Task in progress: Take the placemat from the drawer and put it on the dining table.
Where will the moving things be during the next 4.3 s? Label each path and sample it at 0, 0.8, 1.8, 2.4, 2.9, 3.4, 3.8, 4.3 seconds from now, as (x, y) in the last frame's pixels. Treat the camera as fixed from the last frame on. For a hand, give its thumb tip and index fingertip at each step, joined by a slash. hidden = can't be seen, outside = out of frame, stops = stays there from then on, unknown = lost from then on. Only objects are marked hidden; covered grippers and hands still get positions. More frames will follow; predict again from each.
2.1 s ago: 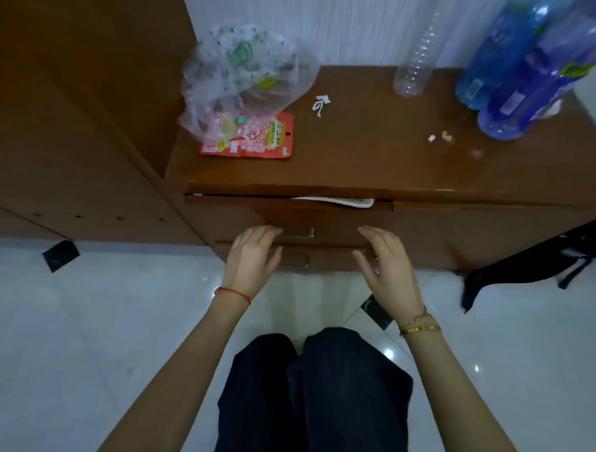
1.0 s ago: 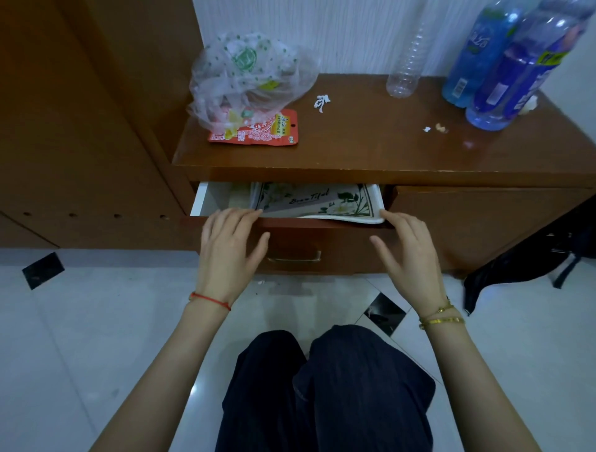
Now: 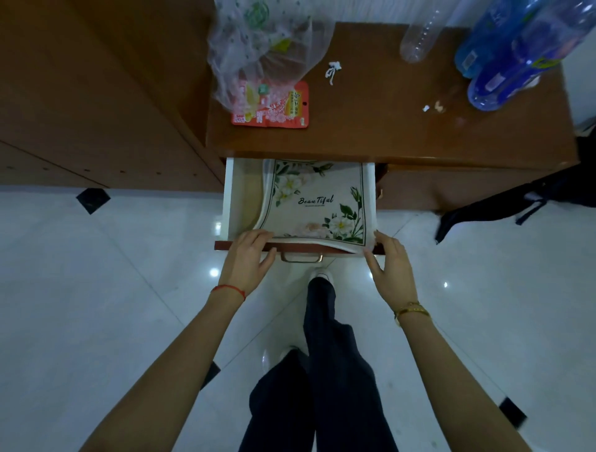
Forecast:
wooden drawer with white interior: (300, 212) (259, 191) stops
white floral 'Beautiful' placemat: (315, 203) (317, 192) (321, 199) (341, 203) (393, 139) hidden hidden hidden
left hand: (273, 247)/(271, 237) (268, 212)/(259, 202) (264, 222)/(259, 209) (236, 247)/(236, 221) (162, 250)/(171, 200) (38, 324)/(51, 235) outside unknown
right hand: (367, 251)/(375, 235) (366, 207)/(373, 196) (379, 209)/(381, 202) (430, 224)/(421, 217) (537, 200)/(514, 187) outside outside unknown

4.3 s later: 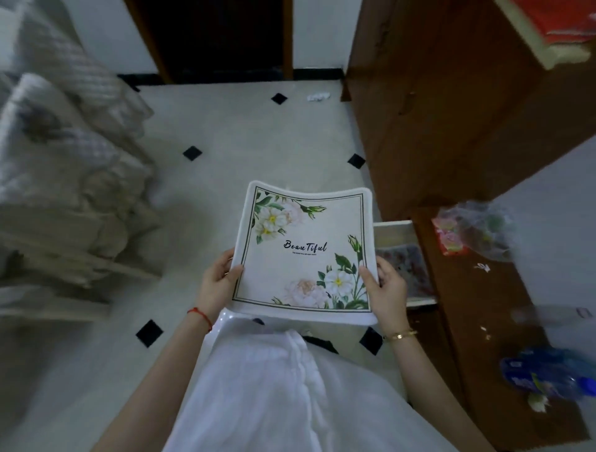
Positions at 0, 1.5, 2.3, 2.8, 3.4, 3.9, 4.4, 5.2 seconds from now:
white floral 'Beautiful' placemat: (305, 250) outside outside outside outside outside outside outside
left hand: (240, 268)/(244, 252) outside outside outside outside outside outside outside
right hand: (361, 268)/(362, 257) outside outside outside outside outside outside outside

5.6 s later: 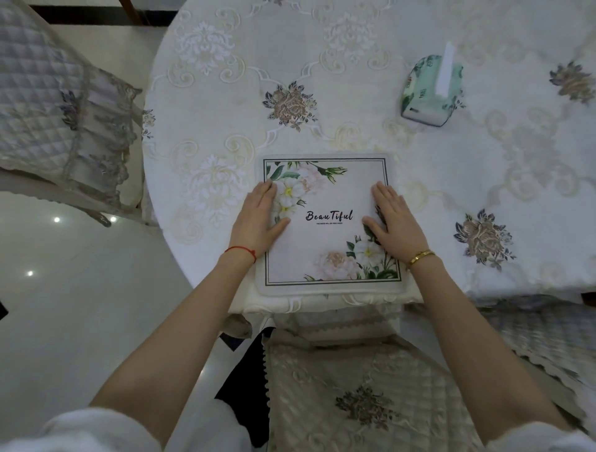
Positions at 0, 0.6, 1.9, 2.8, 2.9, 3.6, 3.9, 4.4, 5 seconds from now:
left hand: (287, 216)/(272, 183) (289, 266)/(277, 229) (297, 235)/(283, 200) (299, 190)/(280, 155) (297, 191)/(277, 157) (291, 204)/(275, 173) (301, 244)/(289, 210) (289, 264)/(274, 229) (285, 290)/(272, 255)
right hand: (366, 215)/(377, 187) (360, 273)/(370, 238) (344, 237)/(352, 205) (353, 190)/(366, 158) (361, 190)/(376, 159) (369, 199)/(380, 171) (335, 246)/(343, 212) (365, 262)/(379, 228) (370, 291)/(382, 258)

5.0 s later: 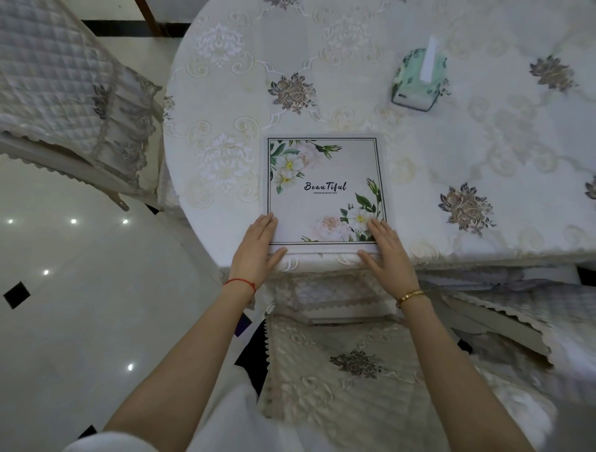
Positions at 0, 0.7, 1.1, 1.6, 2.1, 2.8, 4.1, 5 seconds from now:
left hand: (284, 246)/(273, 217) (279, 280)/(280, 254) (271, 296)/(283, 274) (268, 409)/(292, 399) outside outside outside outside
right hand: (360, 249)/(371, 221) (376, 295)/(387, 274) (377, 369)/(399, 350) outside outside outside outside outside

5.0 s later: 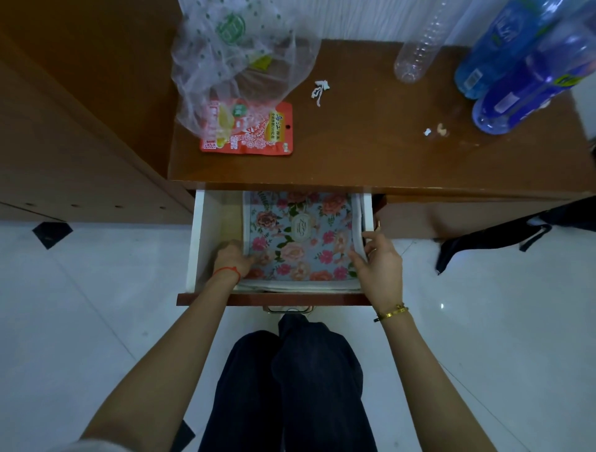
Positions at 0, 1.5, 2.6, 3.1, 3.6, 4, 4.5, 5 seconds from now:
blue placemat with pink roses: (302, 233) (283, 287) hidden hidden hidden hidden hidden hidden
left hand: (260, 256)/(248, 252) (151, 320)/(156, 269) unknown
right hand: (349, 253)/(362, 237) (418, 354)/(426, 312) unknown

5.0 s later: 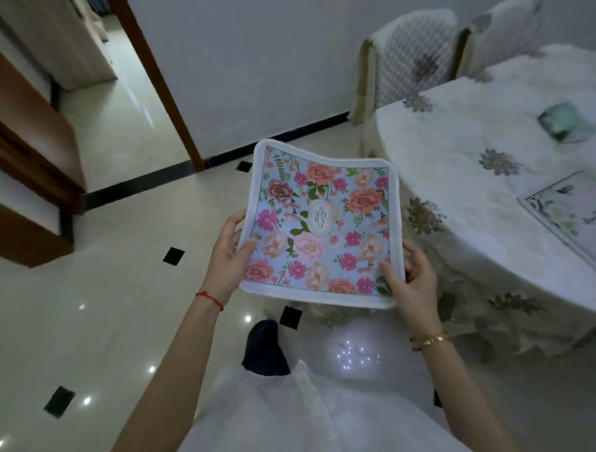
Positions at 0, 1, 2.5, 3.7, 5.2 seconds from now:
blue placemat with pink roses: (319, 223) (418, 151) (452, 164) (449, 173) (452, 161)
left hand: (256, 239)/(251, 215) (377, 136)/(385, 125) (416, 152)/(423, 139) (453, 153)/(462, 136) (412, 161)/(422, 149)
right hand: (381, 265)/(395, 243) (434, 197)/(454, 194) (459, 205)/(472, 207) (477, 174)/(505, 179) (439, 192)/(469, 198)

